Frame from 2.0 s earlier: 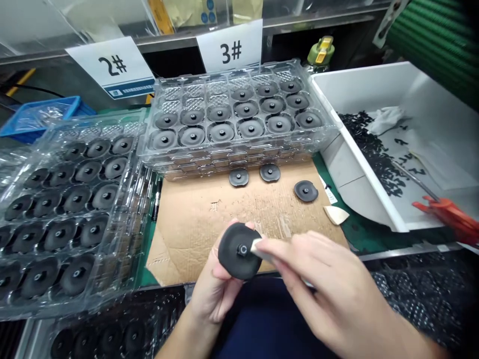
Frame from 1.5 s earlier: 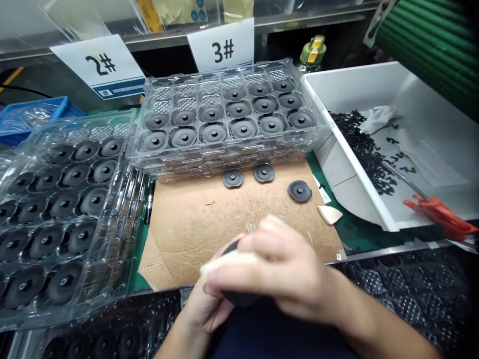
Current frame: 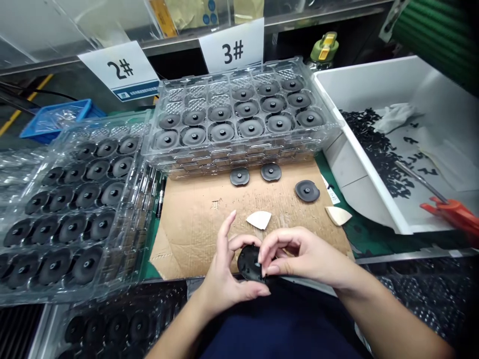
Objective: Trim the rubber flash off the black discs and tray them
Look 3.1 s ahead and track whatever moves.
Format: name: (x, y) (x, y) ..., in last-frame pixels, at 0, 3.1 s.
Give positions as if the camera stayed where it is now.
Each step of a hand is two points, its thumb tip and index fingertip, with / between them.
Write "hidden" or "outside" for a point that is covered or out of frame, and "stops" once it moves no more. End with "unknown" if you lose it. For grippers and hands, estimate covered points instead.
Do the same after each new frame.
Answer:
black rubber disc: (252, 263) (66, 154)
left hand: (268, 291)/(232, 214) (229, 326)/(237, 313)
right hand: (266, 274)/(261, 266) (268, 213)/(265, 208)

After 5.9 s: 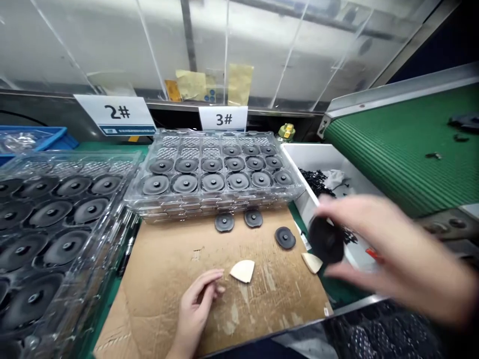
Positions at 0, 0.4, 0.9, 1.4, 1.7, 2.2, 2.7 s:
black rubber disc: hidden (228, 324) (205, 293) (230, 291) (227, 306) (246, 317) hidden
cream wedge sponge: (243, 270) (243, 270) (242, 258) (214, 298) (217, 278) (261, 338) outside
left hand: (218, 288)/(225, 278) (216, 331)/(223, 291) (191, 303)/(199, 275) (224, 303)/(220, 271) (235, 305)/(229, 272) (252, 327)/(241, 284) (254, 328)/(262, 321)

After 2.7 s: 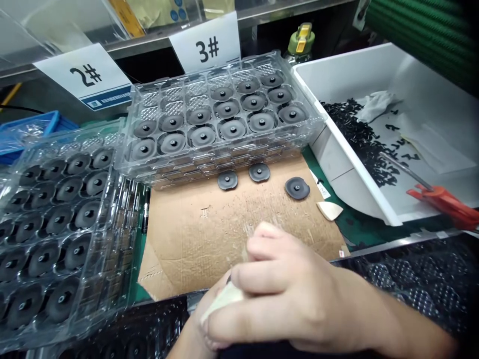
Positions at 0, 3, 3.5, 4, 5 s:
black rubber disc: hidden (209, 270) (226, 276) (227, 285) (215, 252)
cream wedge sponge: (223, 301) hidden (225, 254) (186, 279) (203, 273)
left hand: (249, 270)/(257, 265) (179, 284)/(211, 239) (209, 279)/(228, 246) (212, 281)/(224, 253) (206, 258)/(213, 231)
right hand: (248, 311)/(222, 309) (256, 248)/(243, 241) (238, 253)/(211, 258) (230, 276)/(191, 286) (221, 269)/(196, 257)

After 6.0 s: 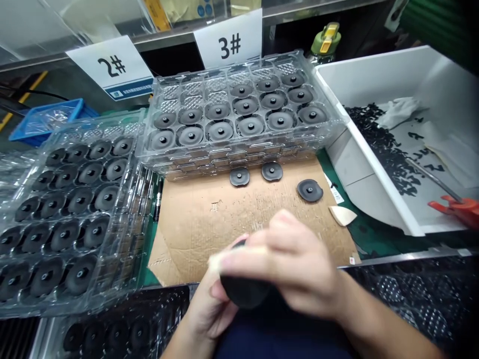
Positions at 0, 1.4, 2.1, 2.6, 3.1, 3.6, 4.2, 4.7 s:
black rubber disc: hidden (238, 261) (237, 255) (238, 256) (243, 287) (236, 265) (247, 277) (251, 357)
cream wedge sponge: (217, 262) (233, 235) (216, 267) (260, 259) (222, 264) (259, 228) stops
right hand: (261, 259)/(231, 254) (258, 239)/(232, 238) (241, 292)/(210, 277) (275, 268)/(250, 254) (247, 258)/(220, 260) (271, 228)/(261, 219) (280, 264)/(267, 255) outside

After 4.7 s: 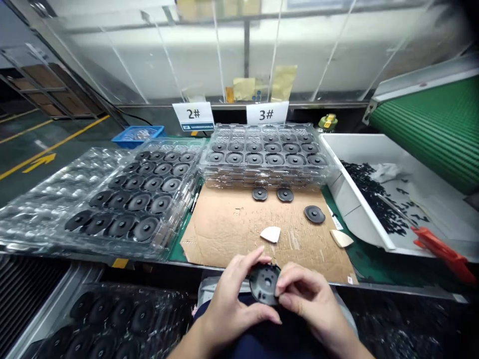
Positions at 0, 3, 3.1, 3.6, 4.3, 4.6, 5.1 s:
black rubber disc: (266, 283) (254, 138) stops
black rubber disc: hidden hidden (385, 166) (276, 217) (236, 216) (232, 218) (247, 218)
cream wedge sponge: (271, 234) (271, 234) (271, 234) (270, 234) (269, 232) (260, 234) (250, 223)
left hand: (276, 320)/(262, 252) (242, 226)/(248, 221) (243, 223)/(248, 220) (273, 228)/(266, 207) (229, 217)/(229, 210) (222, 217)/(227, 212) (249, 219)/(247, 211)
right hand: (281, 297)/(281, 285) (362, 180)/(371, 176) (364, 169)/(383, 155) (275, 240)/(276, 209) (273, 236)/(265, 225) (263, 235)/(255, 226) (250, 219)/(238, 213)

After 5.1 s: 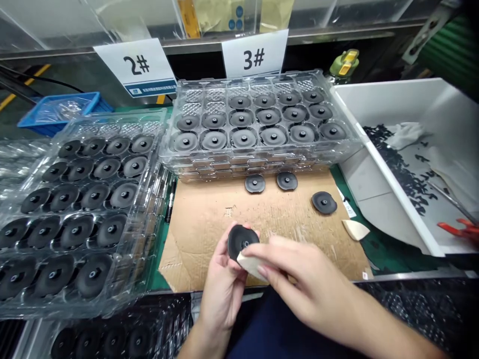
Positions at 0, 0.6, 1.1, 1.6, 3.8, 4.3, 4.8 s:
black rubber disc: (243, 244) (271, 252) (269, 248) (291, 290) (264, 270) (254, 261) (247, 256)
cream wedge sponge: (251, 264) (269, 268) (297, 232) (269, 276) (284, 227) (251, 261) (241, 275)
left hand: (248, 251)/(243, 226) (276, 260)/(264, 229) (271, 246)/(259, 222) (283, 257)/(297, 264) (252, 270)/(261, 241) unknown
right hand: (251, 263)/(229, 254) (298, 275)/(274, 256) (323, 243)/(291, 225) (299, 252)/(276, 257) (293, 233)/(278, 220) (295, 268)/(265, 265) (273, 269)/(244, 266)

